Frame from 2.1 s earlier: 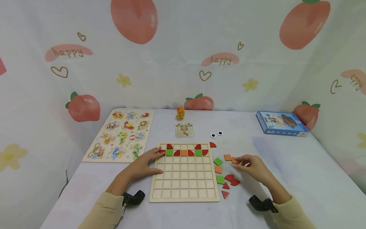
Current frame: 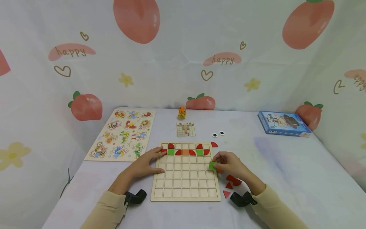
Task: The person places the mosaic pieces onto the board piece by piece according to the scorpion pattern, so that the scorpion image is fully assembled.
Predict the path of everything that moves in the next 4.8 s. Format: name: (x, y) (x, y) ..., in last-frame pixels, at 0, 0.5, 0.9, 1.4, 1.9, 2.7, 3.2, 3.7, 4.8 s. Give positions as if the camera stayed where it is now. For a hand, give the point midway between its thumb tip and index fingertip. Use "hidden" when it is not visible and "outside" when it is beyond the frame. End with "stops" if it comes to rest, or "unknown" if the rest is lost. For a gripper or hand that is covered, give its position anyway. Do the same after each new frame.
green square tile: (213, 166) (200, 159) (193, 158) stops
green square tile: (219, 162) (219, 162) (219, 162) (219, 162) (219, 162) (219, 162) (219, 161) (219, 162) (206, 152)
right hand: (211, 165) (198, 158) (192, 158) (191, 160) (191, 158) (212, 157) (217, 162) (218, 163) (205, 152)

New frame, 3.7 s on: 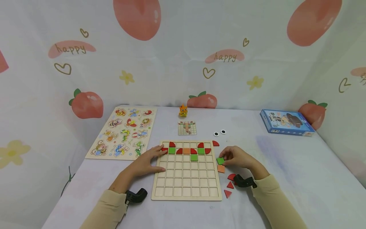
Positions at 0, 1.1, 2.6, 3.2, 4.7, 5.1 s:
green square tile: (221, 161) (207, 151) (179, 157) stops
right hand: (219, 162) (206, 152) (175, 157) (178, 156) (213, 144) (214, 144)

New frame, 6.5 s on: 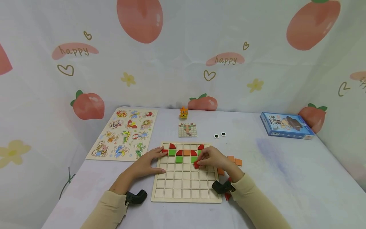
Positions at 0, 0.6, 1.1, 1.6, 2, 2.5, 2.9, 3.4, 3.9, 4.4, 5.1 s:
red quarter-circle tile: (238, 184) (238, 184) (238, 184) (238, 184) (238, 184) (238, 184) (238, 184) (238, 185) (237, 185) (237, 185) (217, 175)
right hand: (196, 164) (192, 167) (191, 169) (192, 169) (203, 170) (216, 174) (229, 180) (236, 187) (235, 187) (234, 187) (215, 175)

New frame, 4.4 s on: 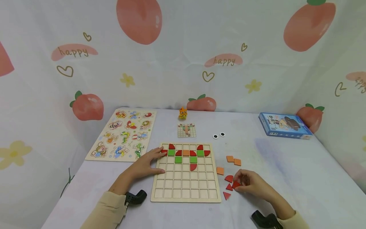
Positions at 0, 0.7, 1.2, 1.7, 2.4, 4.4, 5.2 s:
red quarter-circle tile: (236, 184) (216, 175) (193, 165) (179, 164) stops
right hand: (233, 187) (215, 175) (192, 166) (178, 165) (177, 167) (223, 134) (220, 134)

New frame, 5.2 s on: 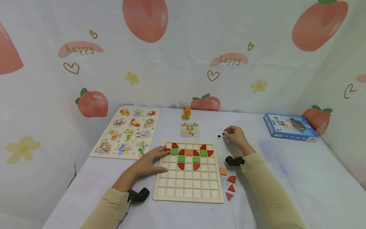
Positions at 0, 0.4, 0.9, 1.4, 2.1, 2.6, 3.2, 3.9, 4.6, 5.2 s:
round black-and-white eye piece: (224, 135) (216, 134) (205, 139) (196, 144) stops
round black-and-white eye piece: (219, 137) (219, 137) (219, 137) (219, 137) (219, 137) hidden hidden (219, 136) (210, 138) (194, 140)
right hand: (223, 134) (214, 134) (203, 139) (195, 143) (193, 146) (198, 141) (213, 134) (217, 137) (208, 137) (191, 140)

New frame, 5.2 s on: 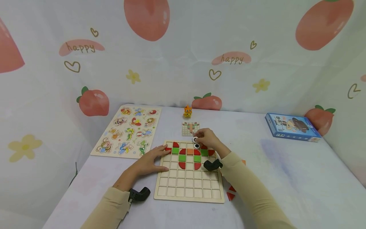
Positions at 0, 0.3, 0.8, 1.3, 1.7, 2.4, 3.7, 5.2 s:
round black-and-white eye piece: (196, 140) (187, 142) (183, 145) stops
orange square tile: (244, 162) (244, 162) (244, 162) (244, 162) (244, 162) (244, 162) (242, 163) (226, 159)
right hand: (193, 139) (184, 142) (180, 144) (181, 144) (187, 143) (212, 149) (239, 164) (223, 158)

